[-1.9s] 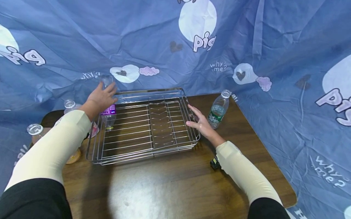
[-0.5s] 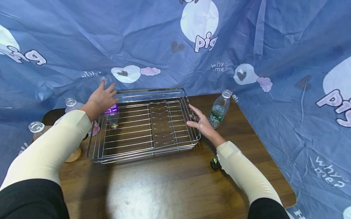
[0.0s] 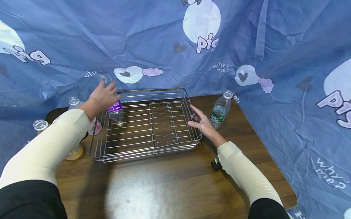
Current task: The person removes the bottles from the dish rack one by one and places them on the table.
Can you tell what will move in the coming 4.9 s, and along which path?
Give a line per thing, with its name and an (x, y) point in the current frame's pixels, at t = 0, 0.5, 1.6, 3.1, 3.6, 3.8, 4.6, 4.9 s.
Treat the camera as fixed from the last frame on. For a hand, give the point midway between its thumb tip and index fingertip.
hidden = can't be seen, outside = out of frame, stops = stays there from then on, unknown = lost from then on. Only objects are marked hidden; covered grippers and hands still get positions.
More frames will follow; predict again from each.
clear plastic bottle with purple label: (114, 103) (114, 103) (120, 102) (126, 102) (129, 103) (130, 103) (133, 103) (134, 103)
left hand: (114, 100) (115, 100) (119, 100) (127, 102) (132, 104) (133, 104) (136, 104) (138, 103)

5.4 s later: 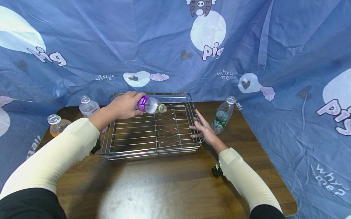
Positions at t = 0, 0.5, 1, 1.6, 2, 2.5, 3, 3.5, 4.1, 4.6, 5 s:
clear plastic bottle with purple label: (142, 104) (145, 103) (146, 103) (148, 101) (149, 103) (152, 100) (154, 100) (157, 100) (159, 101) (162, 101) (164, 101)
left hand: (145, 105) (147, 104) (149, 105) (150, 103) (151, 104) (153, 103) (155, 102) (158, 102) (160, 104) (163, 103) (167, 103)
right hand: (193, 115) (193, 116) (193, 116) (193, 116) (193, 116) (194, 116) (192, 111) (189, 105) (185, 105) (180, 104) (173, 105)

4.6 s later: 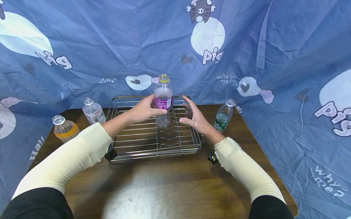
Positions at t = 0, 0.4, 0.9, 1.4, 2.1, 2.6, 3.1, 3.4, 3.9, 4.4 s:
clear plastic bottle with purple label: (163, 103) (165, 103) (168, 104) (169, 105) (173, 109) (176, 105) (181, 103) (185, 101) (192, 98) (202, 95)
left hand: (164, 105) (168, 105) (169, 106) (170, 108) (173, 112) (172, 111) (171, 110) (169, 111) (165, 112) (155, 110)
right hand: (180, 106) (174, 107) (173, 109) (170, 110) (171, 113) (173, 108) (177, 106) (181, 104) (187, 101) (195, 97)

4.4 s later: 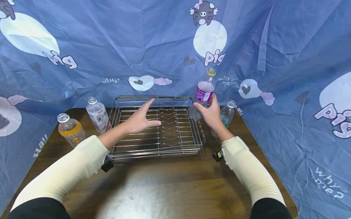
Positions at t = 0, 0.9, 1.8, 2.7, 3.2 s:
clear plastic bottle with purple label: (203, 96) (211, 98) (209, 106) (207, 109) (206, 110)
left hand: (157, 110) (149, 111) stops
right hand: (197, 98) (206, 99) (204, 106) (202, 109) (201, 111)

